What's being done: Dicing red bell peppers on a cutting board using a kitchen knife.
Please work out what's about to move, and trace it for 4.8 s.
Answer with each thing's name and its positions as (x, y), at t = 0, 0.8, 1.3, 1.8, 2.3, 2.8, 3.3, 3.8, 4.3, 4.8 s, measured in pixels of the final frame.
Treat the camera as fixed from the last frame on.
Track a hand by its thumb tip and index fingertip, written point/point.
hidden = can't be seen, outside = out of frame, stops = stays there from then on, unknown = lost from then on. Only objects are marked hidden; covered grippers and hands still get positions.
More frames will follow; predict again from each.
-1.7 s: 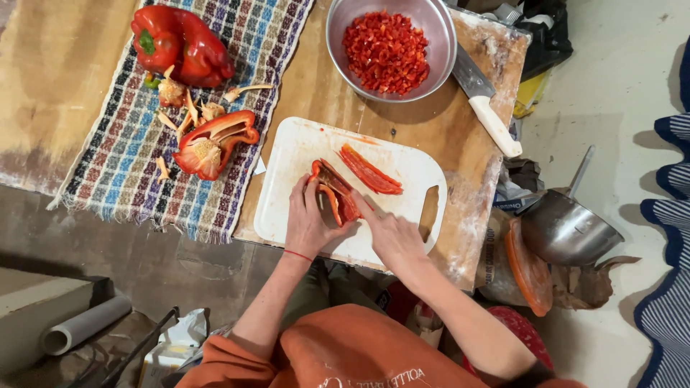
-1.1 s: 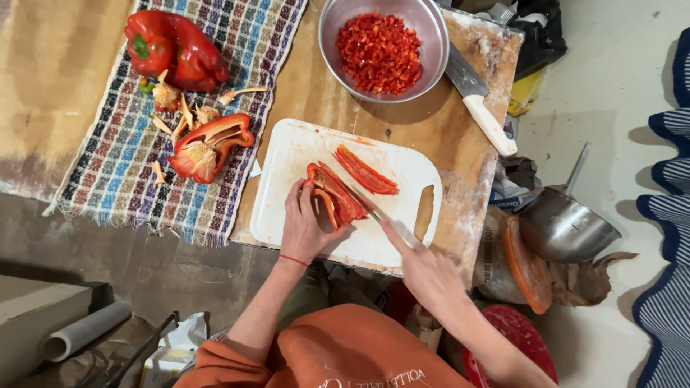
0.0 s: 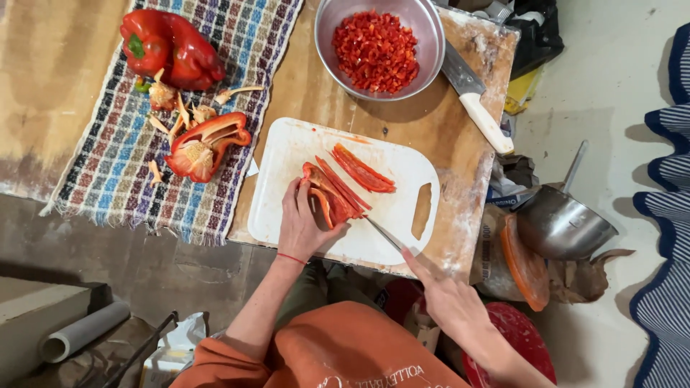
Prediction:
small kitchen knife with a narrow blade: (390, 239) (326, 179) (385, 240) (347, 191) (346, 196) (341, 196) (331, 187) (321, 178) (370, 237) (334, 192)
right hand: (441, 290)/(404, 244) (365, 224)/(338, 183) (431, 288)/(400, 245) (383, 238)/(360, 198) (378, 235)/(360, 197) (376, 237)/(351, 198) (367, 231)/(347, 192) (356, 224)/(333, 182) (416, 289)/(389, 245) (368, 237)/(346, 197)

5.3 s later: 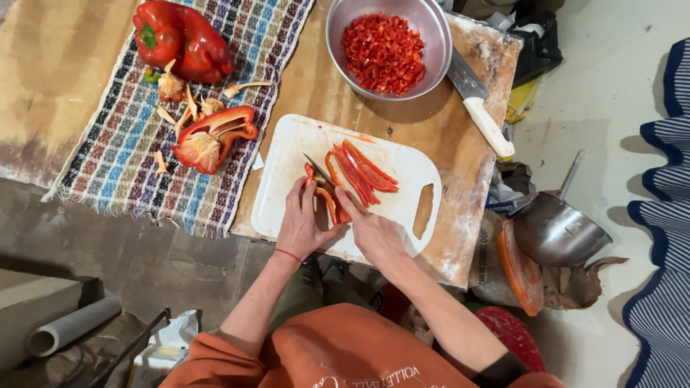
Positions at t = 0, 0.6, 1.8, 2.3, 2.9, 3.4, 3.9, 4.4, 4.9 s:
small kitchen knife with a narrow blade: (331, 181) (378, 237) (324, 176) (358, 221) (333, 195) (318, 180) (366, 239) (337, 208) (325, 190)
left hand: (341, 225)/(312, 180) (346, 227)/(309, 182) (316, 208)/(324, 192) (313, 209)/(324, 193) (311, 213)/(322, 199) stops
right hand: (360, 221)/(341, 184) (411, 277)/(394, 243) (357, 218)/(336, 180) (400, 276)/(375, 232) (365, 236)/(349, 200) (353, 223)/(329, 184) (401, 290)/(384, 247) (366, 251)/(349, 214) (355, 239)/(339, 198)

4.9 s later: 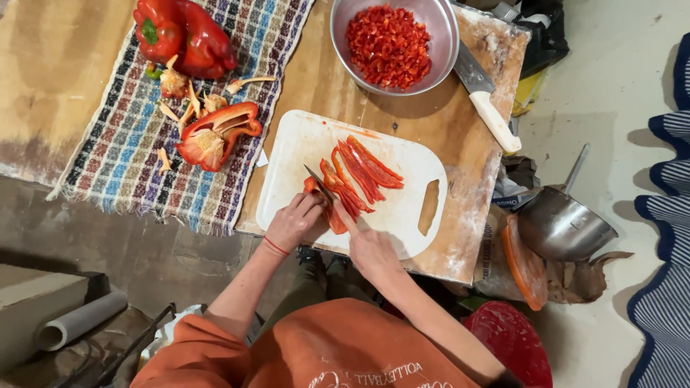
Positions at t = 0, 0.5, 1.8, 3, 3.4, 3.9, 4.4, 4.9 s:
small kitchen knife with a narrow blade: (328, 192) (362, 239) (324, 175) (329, 185) (319, 174) (374, 236) (335, 194) (322, 181)
red bell pepper piece: (328, 209) (321, 206) (328, 192) (330, 195) (324, 189) (333, 196) (331, 196) (324, 190)
right hand: (359, 241)/(342, 200) (387, 288)/(375, 250) (356, 216)/(336, 182) (362, 227)/(343, 191) (347, 209)/(330, 178) (415, 281)/(395, 243) (367, 233)/(348, 199) (354, 220)/(335, 186)

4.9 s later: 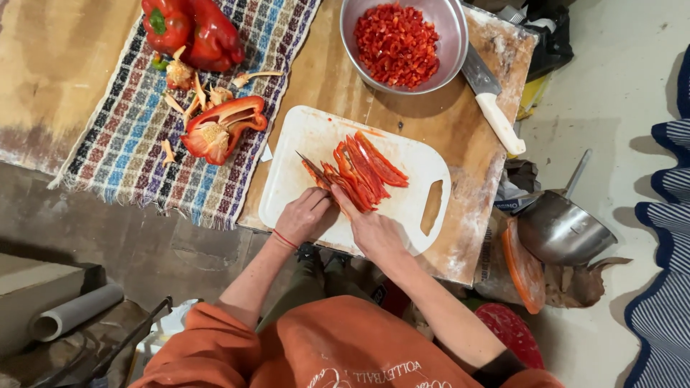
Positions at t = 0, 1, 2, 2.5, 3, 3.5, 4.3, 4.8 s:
small kitchen knife with a narrow blade: (326, 179) (356, 211) (358, 220) (421, 236) (434, 237) (416, 212) (391, 190) (389, 184)
red bell pepper piece: (328, 189) (334, 191) (337, 188) (355, 181) (360, 180) (349, 177) stops
left hand: (323, 211)/(327, 199) (323, 209)/(331, 197) (321, 207)/(329, 193) (339, 210)/(377, 178) (340, 206)/(387, 171) (364, 200)/(358, 166) (371, 200)/(358, 160) (370, 197)/(355, 160)
right hand: (356, 219)/(339, 185) (381, 251)/(368, 217) (396, 266)/(377, 229) (443, 285)/(440, 247) (447, 276)/(452, 241) (418, 249)/(427, 216) (396, 220)/(408, 221) (396, 214)/(406, 214)

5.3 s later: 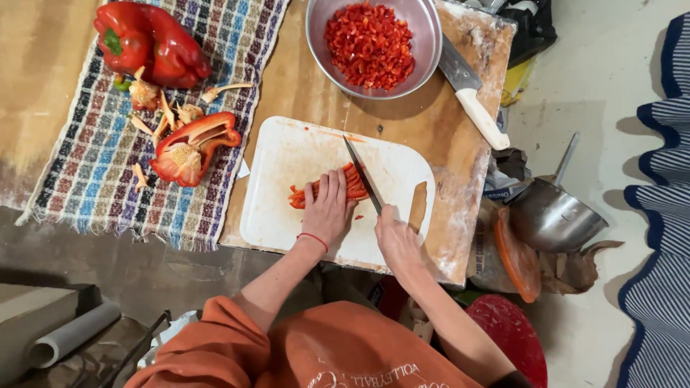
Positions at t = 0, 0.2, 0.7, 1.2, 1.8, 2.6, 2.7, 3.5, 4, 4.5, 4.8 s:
small kitchen knife with a narrow blade: (369, 188) (368, 185) (365, 185) (365, 189) (362, 188) (357, 189) (354, 183) (347, 182) (345, 183) (351, 195) (345, 186)
left hand: (353, 201)/(338, 169) (352, 203)/(339, 171) (352, 203)/(339, 171) (353, 204)/(340, 172) (354, 201)/(340, 171) (348, 212)/(326, 176) (347, 211)/(327, 177) (345, 209)/(326, 176) (344, 208)/(326, 176) (345, 218)/(318, 181) (342, 217)/(320, 182)
right hand: (379, 219)/(388, 219) (380, 216)/(388, 218) (374, 218)/(382, 217) (375, 222)/(382, 220) (370, 220)/(379, 220) (367, 221)/(377, 220) (364, 217)/(372, 214) (359, 214)/(368, 207) (358, 216)/(366, 210) (364, 229)/(373, 226) (357, 216)/(367, 212)

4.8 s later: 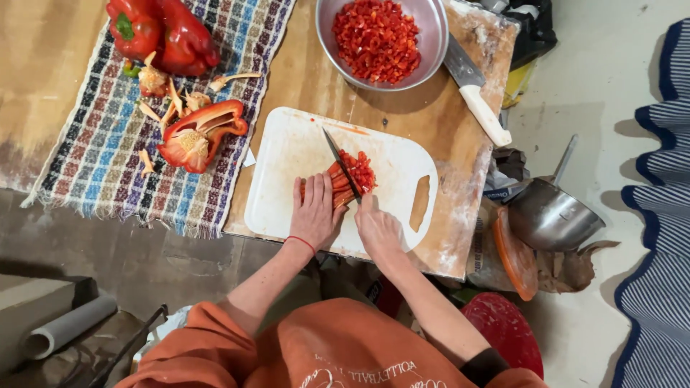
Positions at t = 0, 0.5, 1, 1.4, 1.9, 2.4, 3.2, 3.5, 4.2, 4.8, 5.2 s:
small kitchen knife with a narrow blade: (348, 178) (347, 178) (348, 188) (337, 173) (352, 184) (337, 178) (334, 177) (341, 179) (337, 186) (332, 189) (331, 180)
left hand: (345, 208)/(324, 173) (345, 207)/(325, 173) (345, 209)/(324, 175) (343, 208)/(325, 175) (348, 215)/(315, 171) (339, 211)/(319, 179) (339, 209)/(321, 178) (341, 208)/(320, 176) (333, 216)/(316, 186) stops
right hand: (360, 207)/(369, 204) (359, 213)/(365, 199) (362, 222)/(371, 218) (351, 207)/(359, 205) (366, 219)/(375, 215) (351, 212)/(358, 204) (349, 206)/(358, 202) (357, 212)/(367, 207) (353, 218)/(361, 213) (350, 222)/(359, 216) (351, 214)/(359, 208)

